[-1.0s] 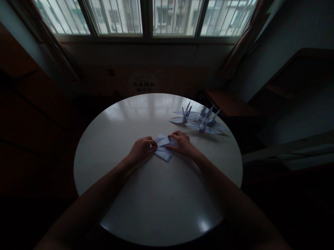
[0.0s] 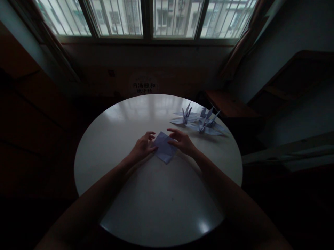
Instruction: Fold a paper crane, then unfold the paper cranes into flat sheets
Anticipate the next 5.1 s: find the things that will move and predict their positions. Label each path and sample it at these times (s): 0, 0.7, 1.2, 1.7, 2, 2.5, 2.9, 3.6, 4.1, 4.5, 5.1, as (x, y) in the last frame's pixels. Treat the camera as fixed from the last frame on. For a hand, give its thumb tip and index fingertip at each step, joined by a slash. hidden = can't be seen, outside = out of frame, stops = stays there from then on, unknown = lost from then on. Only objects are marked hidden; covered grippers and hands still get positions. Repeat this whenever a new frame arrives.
partly folded pale blue paper: (164, 147) (161, 133) (161, 139) (161, 139) (161, 138) (162, 136) (162, 136) (162, 138) (162, 138) (164, 137) (165, 137)
left hand: (157, 147)/(157, 134) (151, 137)/(153, 137) (159, 150)/(161, 146) (158, 147)/(160, 147) (158, 149)/(158, 148) (152, 144)/(153, 146) (154, 145)/(155, 146) (156, 147)/(156, 148) (157, 147)/(157, 148) (156, 146)/(158, 147) (154, 145)/(160, 144)
right hand: (167, 143)/(166, 130) (175, 131)/(175, 125) (164, 147)/(162, 146) (165, 153)/(161, 146) (165, 148)/(161, 146) (166, 144)/(163, 144) (167, 143)/(163, 143) (167, 148)/(166, 147) (167, 146)/(166, 146) (167, 144)/(169, 147) (168, 143)/(172, 143)

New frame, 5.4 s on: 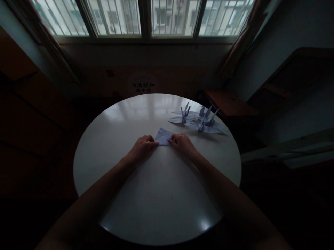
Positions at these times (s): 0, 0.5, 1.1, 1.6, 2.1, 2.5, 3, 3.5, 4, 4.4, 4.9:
left hand: (156, 147)/(161, 145) (158, 147)/(163, 145) (151, 143)/(156, 144) (160, 152)/(164, 144) (160, 152)/(164, 144) (160, 153)/(164, 143) (163, 156)/(165, 141) (164, 158)/(166, 141) stops

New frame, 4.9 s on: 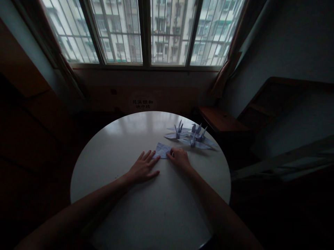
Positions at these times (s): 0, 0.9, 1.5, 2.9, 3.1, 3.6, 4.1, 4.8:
partly folded pale blue paper: (162, 151) (163, 150) (162, 152) (161, 159) (160, 162) (159, 157) (159, 155) (157, 154)
left hand: (159, 173)/(161, 157) (161, 174)/(162, 158) (161, 173)/(161, 157) (157, 178)/(162, 170) (156, 180)/(161, 174) (155, 172)/(155, 168) (153, 164)/(152, 165) (151, 162)/(150, 163)
right hand: (168, 154)/(170, 155) (169, 153)/(171, 155) (168, 153)/(171, 154) (168, 155)/(170, 154) (167, 157)/(169, 156) (166, 156)/(169, 158) (166, 156)/(168, 158) (163, 162)/(163, 160)

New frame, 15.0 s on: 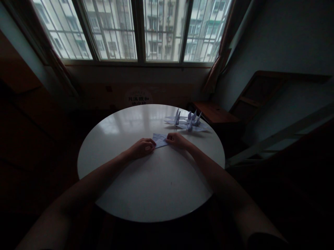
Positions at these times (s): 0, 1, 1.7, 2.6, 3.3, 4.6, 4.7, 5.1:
right hand: (165, 141)/(167, 141) (164, 143)/(159, 142) (166, 140)/(164, 137) (166, 139)/(164, 136) (164, 139)/(165, 137) stops

